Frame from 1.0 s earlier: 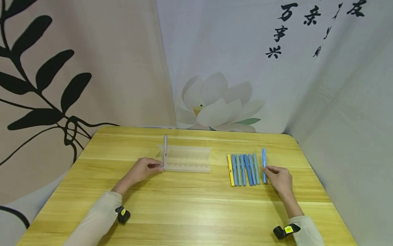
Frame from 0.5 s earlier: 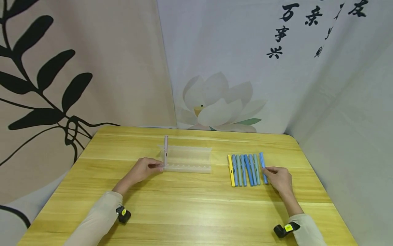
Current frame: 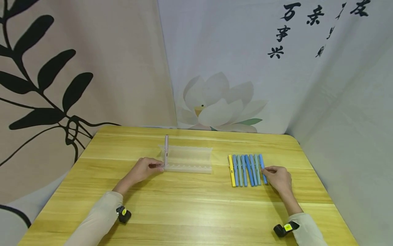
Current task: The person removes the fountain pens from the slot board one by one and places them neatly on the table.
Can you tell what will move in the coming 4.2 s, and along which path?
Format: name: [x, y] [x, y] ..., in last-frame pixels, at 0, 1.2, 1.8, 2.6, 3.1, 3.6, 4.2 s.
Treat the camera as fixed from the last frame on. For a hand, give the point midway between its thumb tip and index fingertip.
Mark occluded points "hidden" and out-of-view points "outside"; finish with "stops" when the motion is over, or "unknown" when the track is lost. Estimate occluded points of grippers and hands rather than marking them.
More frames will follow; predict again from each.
right hand: [259, 170] [227, 152] [201, 153] [173, 156] [164, 154] stops

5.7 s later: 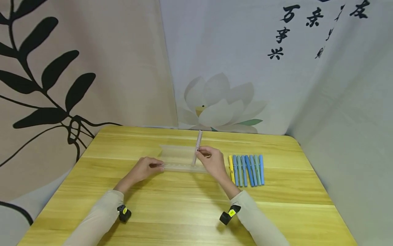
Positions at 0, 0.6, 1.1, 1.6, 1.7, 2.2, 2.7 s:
pale lilac fountain pen: [197, 148] [220, 149] [240, 153] [257, 157] [259, 158] [267, 164] [270, 167]
right hand: [192, 150] [215, 152] [235, 156] [253, 159] [255, 160] [263, 165] [266, 168]

